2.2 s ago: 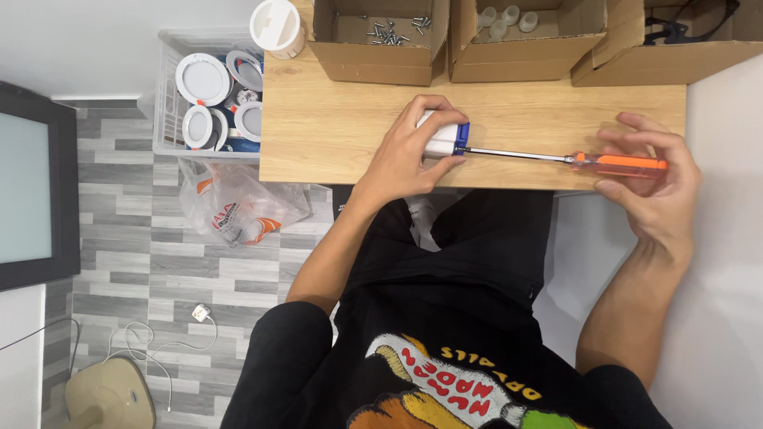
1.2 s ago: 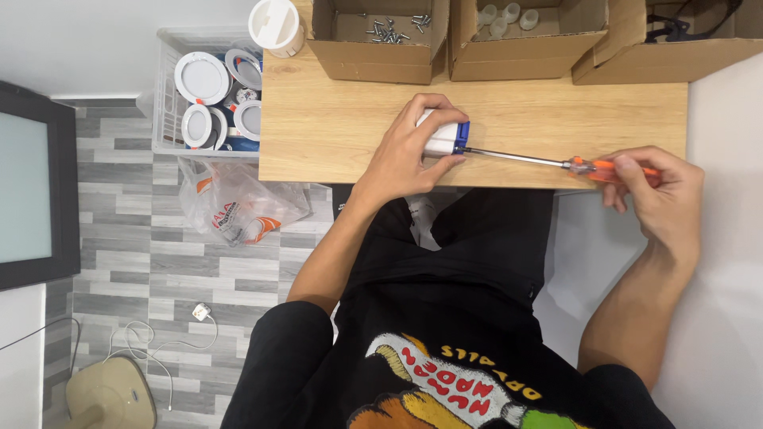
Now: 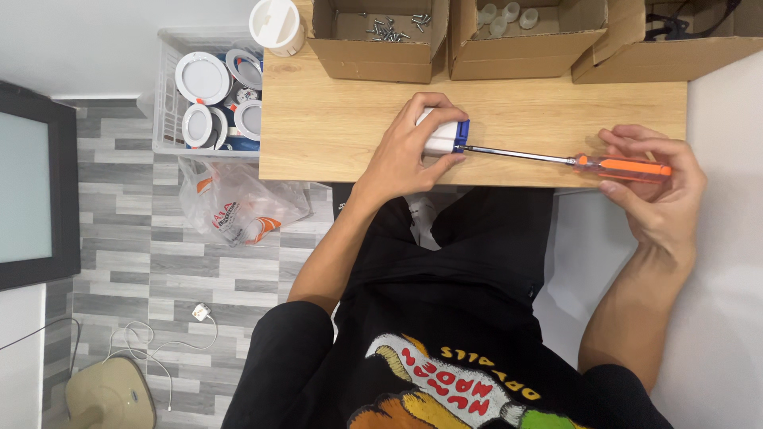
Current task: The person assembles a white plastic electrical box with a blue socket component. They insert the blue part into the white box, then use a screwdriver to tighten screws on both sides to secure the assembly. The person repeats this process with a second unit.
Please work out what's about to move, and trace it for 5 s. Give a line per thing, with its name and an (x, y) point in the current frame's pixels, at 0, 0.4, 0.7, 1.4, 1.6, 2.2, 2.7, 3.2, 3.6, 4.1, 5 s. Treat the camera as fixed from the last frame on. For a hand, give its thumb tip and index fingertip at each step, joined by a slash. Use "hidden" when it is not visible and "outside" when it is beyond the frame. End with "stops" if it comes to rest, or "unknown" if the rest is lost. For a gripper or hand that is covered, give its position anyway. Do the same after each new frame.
orange-handled screwdriver: (582, 162) (580, 167) (584, 164) (581, 167) (579, 169) (598, 173) (602, 169) (603, 166) (615, 158) (614, 162) (586, 167)
left hand: (464, 154)/(463, 119) (463, 154)/(463, 119) (464, 153)/(464, 119) (462, 153)/(462, 119) (462, 152)/(463, 118) (468, 156)/(467, 123) (448, 115)/(448, 104) (410, 31)/outside (456, 164)/(456, 113) (454, 156)/(465, 125) (466, 172)/(467, 139)
right hand: (601, 187)/(633, 150) (615, 175)/(617, 163) (609, 181)/(634, 171) (603, 190)/(626, 181) (613, 185)/(612, 150) (617, 193)/(635, 189) (624, 191)/(644, 187) (625, 196)/(648, 183) (652, 173)/(667, 160) (671, 160)/(676, 161) (635, 166)/(645, 167)

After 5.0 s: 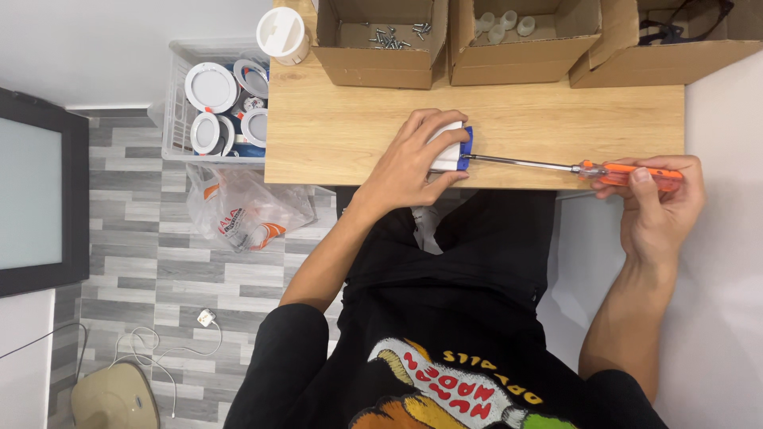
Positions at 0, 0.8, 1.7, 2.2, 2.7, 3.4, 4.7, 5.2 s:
right hand: (635, 167)/(645, 168) (614, 183)/(627, 170) (606, 190)/(627, 185) (613, 172)/(610, 169) (604, 192)/(618, 156) (606, 193)/(631, 152) (608, 192)/(626, 177) (611, 189)/(620, 178)

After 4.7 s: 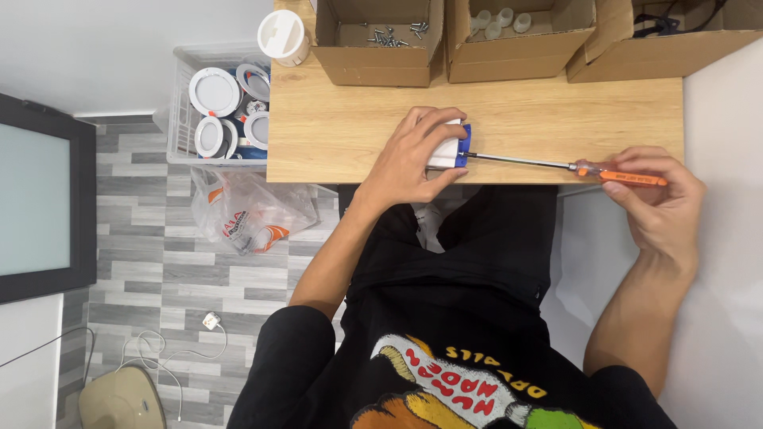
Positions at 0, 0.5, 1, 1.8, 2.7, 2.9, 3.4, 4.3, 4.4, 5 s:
orange-handled screwdriver: (583, 168) (580, 173) (578, 182) (592, 186) (536, 193) (544, 196) (547, 194) (568, 194) (574, 191) (615, 176)
small silver screw: (464, 154) (464, 155) (465, 154) (476, 136) (467, 125) (449, 106) (397, 50) hidden hidden hidden
left hand: (467, 171)/(464, 138) (466, 170)/(464, 139) (466, 171)/(465, 138) (468, 161)/(472, 126) (416, 98)/(446, 82) (390, 83)/(406, 69) (397, 51)/(420, 35) (407, 15)/(407, 15) (418, 41)/(420, 33) (461, 169)/(464, 115)
right hand: (607, 186)/(624, 171) (610, 184)/(619, 172) (605, 189)/(604, 179) (608, 211)/(621, 208) (544, 219)/(559, 195) (554, 223)/(563, 199) (558, 222)/(564, 199) (579, 220)/(585, 199) (588, 216)/(592, 196) (656, 195)/(659, 189)

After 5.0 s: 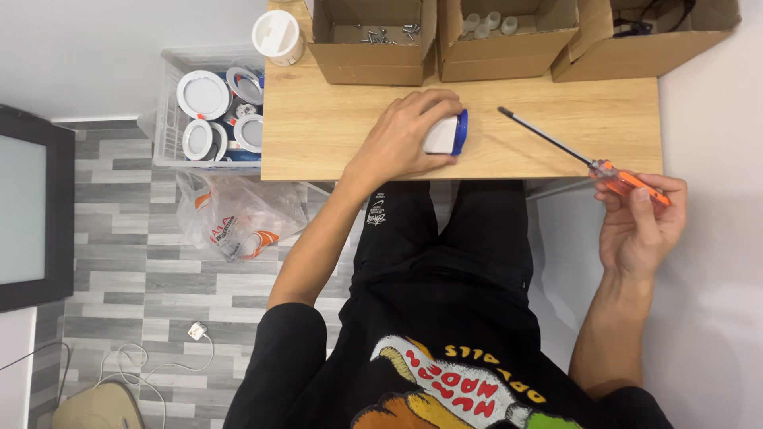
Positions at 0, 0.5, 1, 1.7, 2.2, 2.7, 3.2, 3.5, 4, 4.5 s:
orange-handled screwdriver: (601, 169) (585, 186) (573, 186) (573, 182) (571, 181) (568, 184) (576, 170) (571, 181) (573, 171) (573, 173)
left hand: (456, 164)/(458, 111) (469, 158)/(465, 132) (465, 160)/(464, 140) (463, 161)/(466, 144) (462, 161)/(464, 144) (463, 160)/(466, 144) (464, 158)/(467, 141) (464, 158)/(466, 140) (465, 160)/(467, 142) (464, 157)/(463, 150)
right hand: (639, 185)/(642, 180) (623, 199)/(627, 191) (611, 195)/(615, 189) (627, 164)/(594, 202) (599, 197)/(610, 181) (611, 169)/(586, 185) (596, 189)/(624, 175) (608, 175)/(593, 183) (594, 192)/(609, 185) (601, 183)/(606, 172)

